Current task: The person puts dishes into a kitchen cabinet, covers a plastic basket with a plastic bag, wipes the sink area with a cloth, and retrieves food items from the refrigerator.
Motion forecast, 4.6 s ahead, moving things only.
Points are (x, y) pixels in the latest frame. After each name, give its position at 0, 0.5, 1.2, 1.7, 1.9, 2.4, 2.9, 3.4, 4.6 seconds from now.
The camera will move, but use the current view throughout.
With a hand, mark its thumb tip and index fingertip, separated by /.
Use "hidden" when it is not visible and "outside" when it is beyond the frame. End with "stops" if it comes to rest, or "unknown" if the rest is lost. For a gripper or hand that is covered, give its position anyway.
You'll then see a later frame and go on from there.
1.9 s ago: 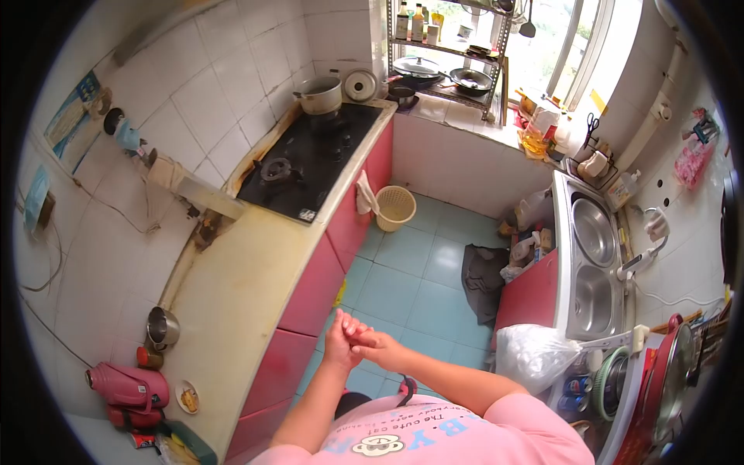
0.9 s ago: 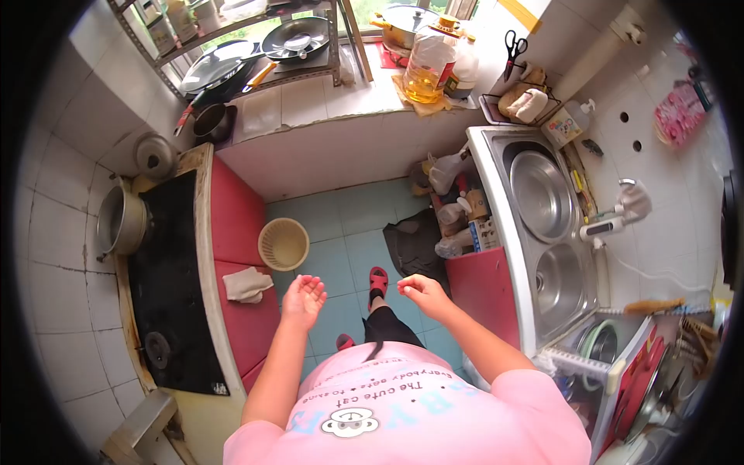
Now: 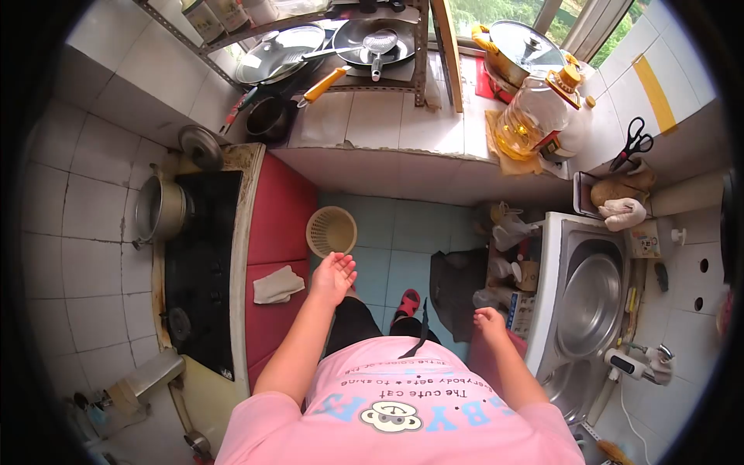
bulging white plastic bag stuffed with bags: (473, 440) (473, 440) (473, 440) (473, 440) (473, 440) (475, 448) (475, 443) (474, 461) (475, 451)
left hand: (332, 253)/(340, 255) (334, 229)/(342, 232) (393, 233)/(394, 240) (423, 276)/(422, 284) (437, 323)/(435, 330) outside outside outside (489, 459)/(493, 451)
right hand: (479, 315)/(476, 312) (472, 294)/(470, 290) (461, 362)/(462, 358) (449, 395)/(452, 390) (452, 432)/(455, 429) outside outside outside outside

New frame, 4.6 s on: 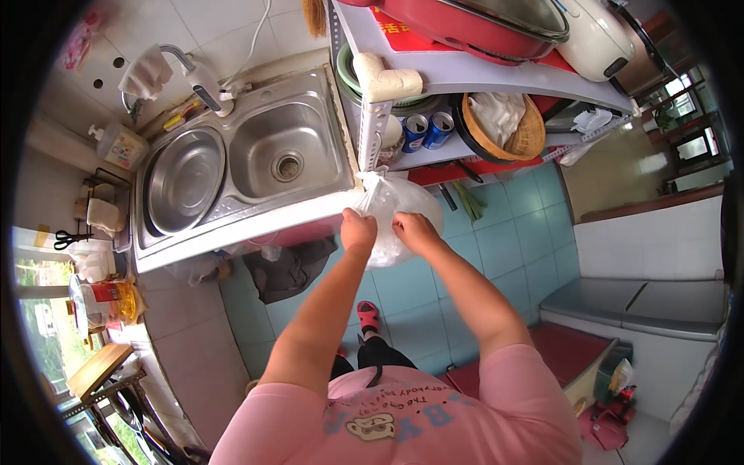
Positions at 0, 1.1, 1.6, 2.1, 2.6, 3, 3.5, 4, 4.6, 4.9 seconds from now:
bulging white plastic bag stuffed with bags: (395, 217) (400, 217) (396, 222) (394, 230) (396, 224) (394, 240) (404, 206) stops
crumpled translucent plastic bag: hidden hidden hidden hidden hidden (395, 205) (360, 236) (232, 253) (204, 316) (186, 328)
small wadded white plastic bag: hidden hidden hidden hidden hidden hidden (401, 245) (253, 263) (247, 289) (255, 289)
left hand: (368, 217)/(354, 217) (367, 229)/(355, 221) (364, 230)/(354, 222) (365, 234)/(357, 225) (364, 235)/(356, 226) (364, 235)/(353, 224) (321, 237)/(325, 234) (227, 265)/(232, 258) (185, 337)/(180, 330) (168, 345)/(167, 338)
right hand: (396, 229)/(396, 226) (421, 202)/(416, 184) (392, 215)/(388, 202) (387, 205)/(381, 194) (383, 215)/(391, 213) (413, 198)/(407, 190) (387, 224)/(385, 215) (345, 208)/(327, 207) (248, 266)/(259, 260) (251, 263)/(257, 259)

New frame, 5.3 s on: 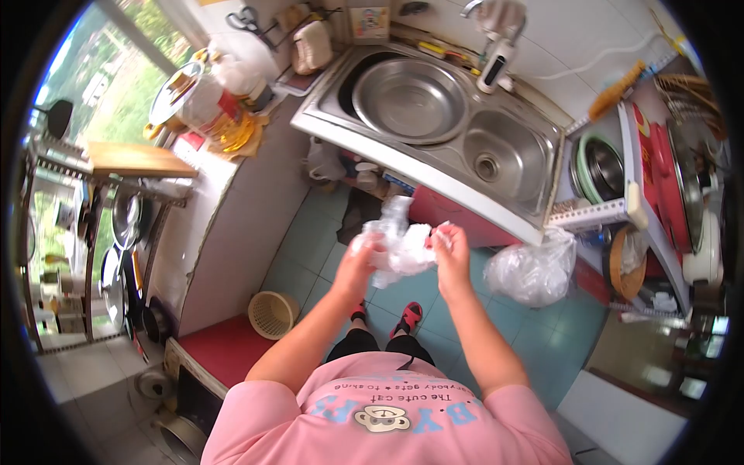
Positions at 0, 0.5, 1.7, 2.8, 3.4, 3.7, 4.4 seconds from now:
crumpled translucent plastic bag: (385, 242) (313, 273) (266, 256) (586, 324) (568, 267) (569, 268) hidden
small wadded white plastic bag: (415, 248) (313, 248) (271, 233) hidden hidden hidden hidden
left hand: (370, 242)/(378, 236) (298, 264)/(298, 248) (241, 262)/(264, 257) (568, 272)/(561, 266) (550, 260)/(549, 254) (553, 266)/(549, 258) (560, 271)/(551, 273)
right hand: (435, 236)/(439, 230) (368, 224)/(368, 215) (280, 238)/(273, 228) (590, 334)/(591, 322) (570, 279)/(579, 265) (572, 278)/(581, 266) (551, 266)/(549, 264)

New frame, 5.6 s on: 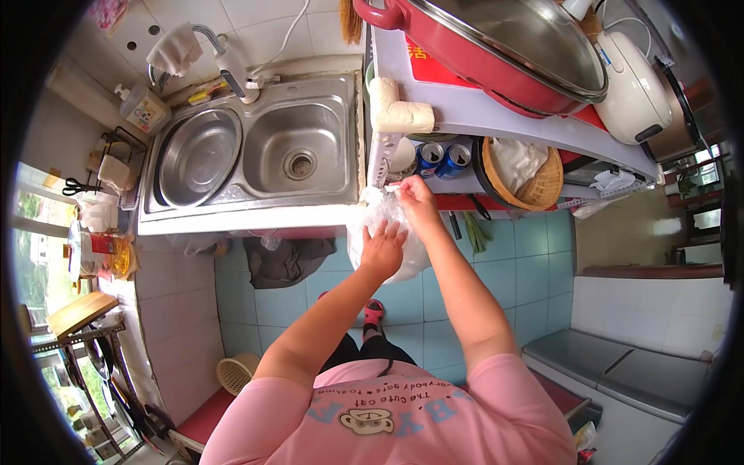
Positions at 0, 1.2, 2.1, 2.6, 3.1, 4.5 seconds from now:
bulging white plastic bag stuffed with bags: (387, 238) (432, 250) (433, 251) (452, 258) (445, 249) (390, 243)
left hand: (396, 246)/(403, 233) (462, 268)/(472, 250) (393, 245)/(387, 239) (415, 257)/(407, 247) (422, 256)/(425, 245) (382, 267)/(384, 264)
right hand: (393, 190)/(397, 189) (465, 281)/(471, 283) (472, 282)/(479, 285) (486, 276)/(494, 280) (482, 271)/(490, 273) (468, 245)/(473, 232)

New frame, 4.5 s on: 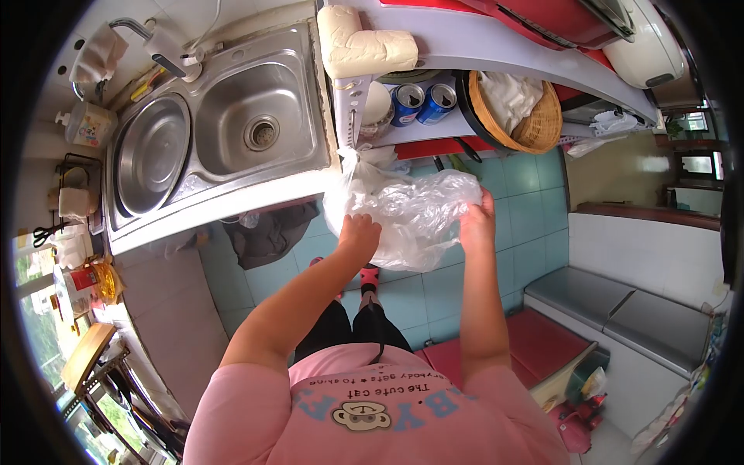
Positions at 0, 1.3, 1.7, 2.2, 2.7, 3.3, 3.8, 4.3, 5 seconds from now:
bulging white plastic bag stuffed with bags: (374, 209) (388, 173) (448, 185) (402, 210) (374, 207) (367, 210) (374, 212) stops
large clear plastic bag with handles: (428, 209) (479, 215) (441, 251) (278, 322) (239, 337) (216, 339) (199, 325) (262, 376) (255, 456)
left hand: (370, 236)/(372, 232) (427, 201)/(428, 196) (359, 226)/(384, 207) (221, 322)/(228, 315) (192, 345)/(196, 338) (174, 346)/(180, 336) (183, 353)/(185, 341) (240, 405)/(239, 399) (243, 450)/(231, 449)
right hand: (466, 201)/(471, 184) (542, 228)/(537, 219) (494, 239)/(490, 226) (447, 238)/(465, 231) (402, 174)/(394, 160) (368, 157)/(373, 155) (244, 367)/(219, 360) (240, 334)/(244, 331) outside/(245, 462)

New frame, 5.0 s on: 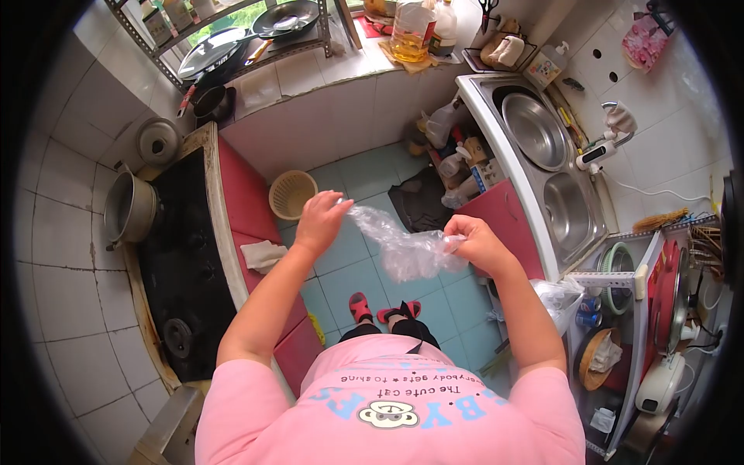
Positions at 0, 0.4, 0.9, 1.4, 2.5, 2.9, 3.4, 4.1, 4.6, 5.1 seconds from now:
large clear plastic bag with handles: (407, 248) (361, 249) (361, 204) (375, 247) (353, 262) (320, 221) (292, 168) (286, 180) (289, 178) (295, 190)
left hand: (342, 215)/(350, 198) (302, 231)/(302, 234) (298, 177)/(300, 178) (320, 265)/(322, 267) (305, 262)/(305, 260) (288, 235)/(287, 235) (285, 184)/(279, 178) (295, 186)/(291, 178) (286, 187)/(284, 185) (287, 185)/(287, 186)
right hand: (439, 247)/(446, 243) (454, 240)/(450, 240) (448, 173)/(453, 158) (436, 260)/(431, 254) (399, 257)/(406, 232) (366, 219)/(368, 189) (339, 176)/(335, 154) (326, 195)/(331, 180) (311, 160)/(311, 156) (316, 191)/(317, 186)

